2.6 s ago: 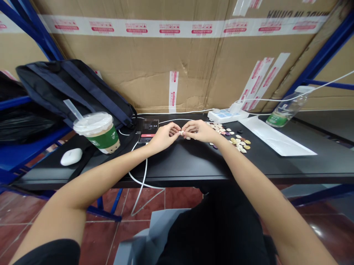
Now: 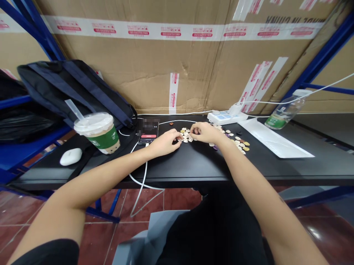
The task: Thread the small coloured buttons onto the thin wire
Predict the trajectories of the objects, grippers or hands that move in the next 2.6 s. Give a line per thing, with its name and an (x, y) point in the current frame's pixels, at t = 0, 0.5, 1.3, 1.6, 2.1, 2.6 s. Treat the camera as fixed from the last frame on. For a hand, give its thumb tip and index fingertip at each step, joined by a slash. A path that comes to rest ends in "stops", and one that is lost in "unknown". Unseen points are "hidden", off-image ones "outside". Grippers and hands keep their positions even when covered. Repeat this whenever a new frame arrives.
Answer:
thin wire: (191, 132) (189, 134) (184, 137) (183, 137) (186, 135) (186, 122)
small pale button: hidden (181, 142) (179, 133) (180, 133) (180, 133) (177, 136)
left hand: (181, 142)/(184, 141) (182, 142)/(183, 142) (180, 133)/(179, 132) (181, 134)/(180, 133) (181, 135)/(180, 134) (178, 138)/(180, 136)
right hand: (192, 135)/(192, 135) (196, 134)/(197, 133) (186, 142)/(191, 141) (182, 147)/(190, 144) (188, 139)/(193, 139) (190, 125)/(189, 128)

